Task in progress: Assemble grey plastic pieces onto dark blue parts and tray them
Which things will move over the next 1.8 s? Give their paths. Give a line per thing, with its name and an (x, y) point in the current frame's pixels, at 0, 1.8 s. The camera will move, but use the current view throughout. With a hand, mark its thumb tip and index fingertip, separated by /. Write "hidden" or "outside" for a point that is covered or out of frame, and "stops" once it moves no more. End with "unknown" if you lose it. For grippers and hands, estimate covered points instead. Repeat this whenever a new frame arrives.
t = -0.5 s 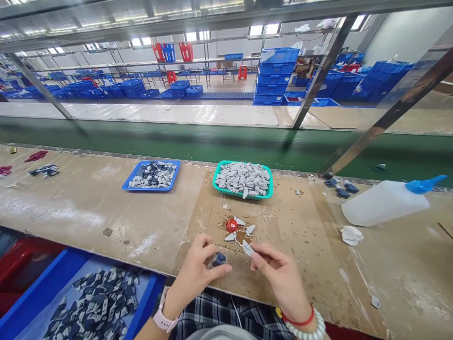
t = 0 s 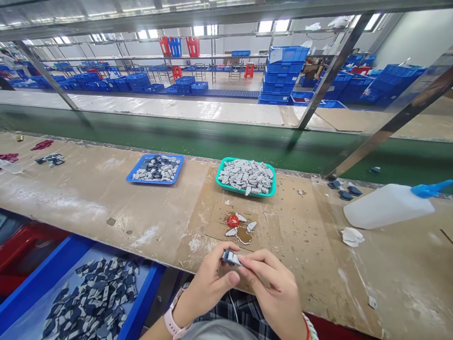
left hand: (238, 277)/(238, 251) (203, 196)/(211, 191)
right hand: (245, 267)/(237, 261) (256, 187)/(259, 190)

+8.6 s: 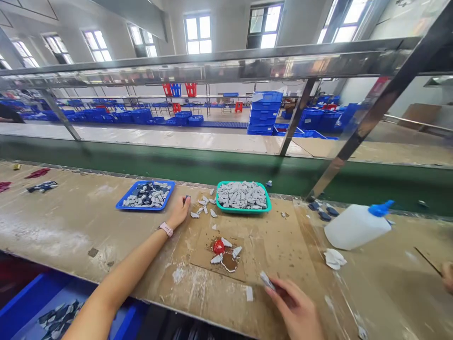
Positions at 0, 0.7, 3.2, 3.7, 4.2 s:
dark blue plastic part: (184, 200) (191, 240) hidden hidden hidden
small grey plastic piece: (266, 280) (237, 264) hidden hidden hidden
left hand: (192, 199)/(191, 199) (186, 240)/(197, 239) unknown
right hand: (269, 288)/(264, 283) (237, 265)/(237, 263) unknown

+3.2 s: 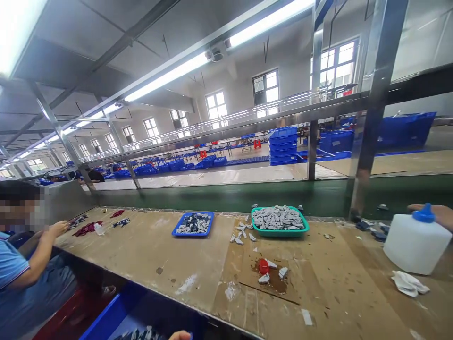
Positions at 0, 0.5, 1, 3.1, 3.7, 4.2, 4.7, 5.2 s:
dark blue plastic part: hidden hidden hidden (276, 214) (243, 221) (245, 244) (237, 261) (255, 274)
small grey plastic piece: hidden hidden hidden (359, 276) (338, 260) (358, 265) (288, 280) (291, 272)

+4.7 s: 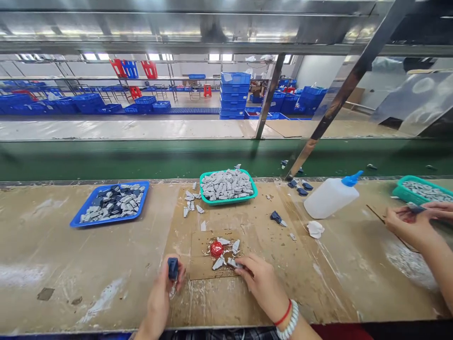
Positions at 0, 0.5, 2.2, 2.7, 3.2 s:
dark blue plastic part: (173, 268) (199, 280) hidden hidden hidden
small grey plastic piece: hidden hidden hidden (229, 220) (252, 252)
left hand: (165, 262)/(180, 271) (208, 278)/(207, 274) unknown

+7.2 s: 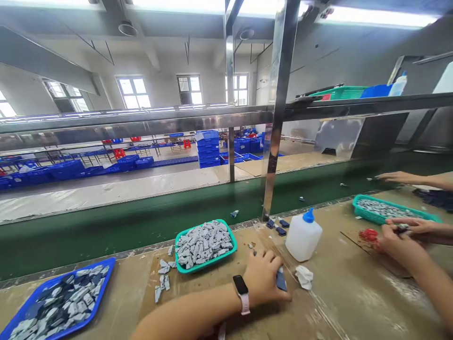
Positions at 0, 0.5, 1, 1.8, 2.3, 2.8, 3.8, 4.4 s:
small grey plastic piece: hidden hidden hidden hidden (166, 279) (210, 298) outside outside
left hand: (293, 299)/(284, 269) (247, 216)/(244, 214) (208, 201)/(208, 200) unknown

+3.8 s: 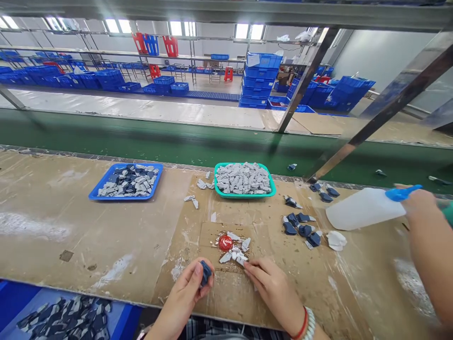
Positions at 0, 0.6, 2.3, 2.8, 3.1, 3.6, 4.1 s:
dark blue plastic part: (205, 273) (235, 268) hidden hidden hidden hidden hidden
small grey plastic piece: (241, 260) (247, 269) hidden hidden hidden hidden hidden
dark blue plastic part: hidden hidden hidden (245, 155) (242, 157) (199, 147) (162, 283)
small grey plastic piece: hidden hidden hidden (263, 214) (266, 224) (273, 247) (244, 261)
left hand: (203, 264)/(212, 274) (251, 279)/(248, 267) unknown
right hand: (250, 270)/(242, 267) (257, 279)/(250, 272) (219, 184)/(214, 184) (255, 218)/(255, 212) unknown

